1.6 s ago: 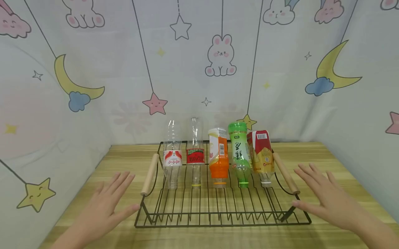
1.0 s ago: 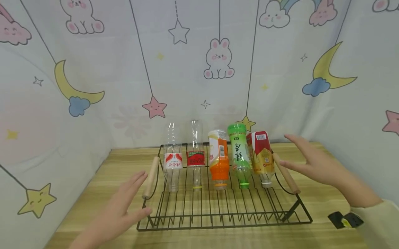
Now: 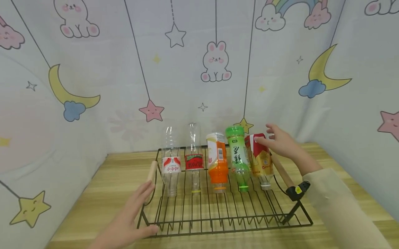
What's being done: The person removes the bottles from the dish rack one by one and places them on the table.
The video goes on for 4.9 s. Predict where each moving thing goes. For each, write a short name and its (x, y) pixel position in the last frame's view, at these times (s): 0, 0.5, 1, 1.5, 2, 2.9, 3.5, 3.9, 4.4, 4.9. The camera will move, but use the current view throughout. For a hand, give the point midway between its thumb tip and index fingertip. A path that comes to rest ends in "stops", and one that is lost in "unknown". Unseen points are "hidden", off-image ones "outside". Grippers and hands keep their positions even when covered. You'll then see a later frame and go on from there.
bottle with red and gold label: (261, 160) (261, 160) (260, 160) (260, 160) (260, 160) (260, 156) (260, 146) (256, 144) (245, 144) (235, 150)
right hand: (256, 131) (254, 136) (253, 142) (250, 149) (250, 152) (252, 150) (252, 141) (248, 138) (235, 140) (224, 146)

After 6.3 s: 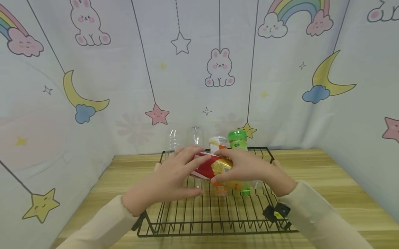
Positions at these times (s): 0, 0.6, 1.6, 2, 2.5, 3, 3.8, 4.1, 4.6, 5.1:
bottle with red and gold label: (223, 172) (221, 175) (219, 180) (218, 181) (217, 180) (208, 174) (184, 154) (170, 147) (151, 140) (135, 141)
left hand: (204, 173) (208, 177) (212, 181) (213, 181) (212, 181) (204, 174) (176, 156) (165, 151) (146, 144) (129, 143)
right hand: (208, 168) (205, 171) (204, 177) (204, 178) (203, 178) (204, 167) (218, 138) (227, 134) (234, 135) (239, 137)

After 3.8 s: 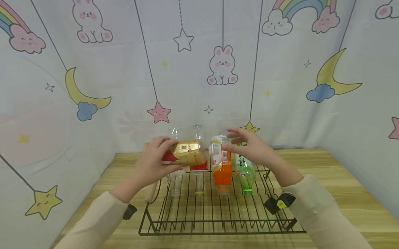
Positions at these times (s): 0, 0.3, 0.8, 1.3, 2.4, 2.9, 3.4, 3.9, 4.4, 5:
bottle with red and gold label: (186, 153) (172, 146) (153, 139) (136, 140) (115, 152) (110, 157) (110, 161) (110, 163) (111, 165) (112, 168)
left hand: (178, 155) (167, 149) (148, 142) (131, 141) (110, 150) (107, 155) (107, 159) (106, 162) (107, 164) (109, 166)
right hand: (221, 137) (229, 133) (236, 134) (241, 136) (244, 143) (243, 146) (241, 150) (241, 151) (240, 155) (239, 157)

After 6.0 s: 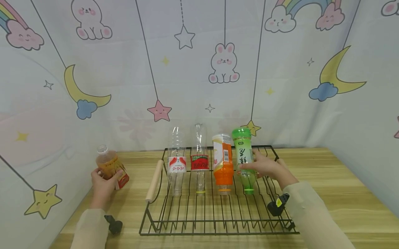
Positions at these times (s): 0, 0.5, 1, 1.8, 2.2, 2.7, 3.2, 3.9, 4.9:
green tea bottle: (245, 160) (247, 158) (248, 151) (245, 144) (241, 145) (237, 149) (233, 154) (228, 160) (222, 169)
left hand: (109, 167) (109, 167) (105, 165) (98, 156) (101, 151) (114, 147) (140, 146) (169, 154) (190, 164)
right hand: (240, 157) (242, 156) (243, 149) (243, 143) (241, 144) (235, 149) (232, 153) (227, 158) (221, 165)

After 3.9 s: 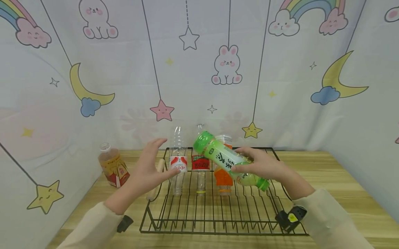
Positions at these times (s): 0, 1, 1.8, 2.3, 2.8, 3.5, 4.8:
green tea bottle: (229, 160) (222, 169) (220, 176) (217, 178) (213, 179) (212, 181) (208, 176)
left hand: (171, 153) (191, 163) (200, 170) (202, 172) (199, 174) (198, 177) (194, 174)
right hand: (228, 159) (222, 166) (216, 170) (213, 171) (210, 173) (207, 176) (206, 170)

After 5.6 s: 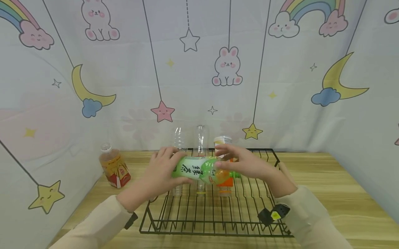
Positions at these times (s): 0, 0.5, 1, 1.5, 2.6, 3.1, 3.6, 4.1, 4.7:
green tea bottle: (199, 169) (189, 162) (178, 148) (171, 142) (156, 143) (152, 147) (148, 148) (148, 150) (145, 153)
left hand: (187, 167) (179, 162) (165, 153) (160, 148) (150, 151) (148, 152) (145, 153) (146, 155) (143, 158)
right hand: (211, 155) (217, 152) (222, 150) (224, 148) (227, 150) (225, 153) (225, 155) (224, 157) (223, 159)

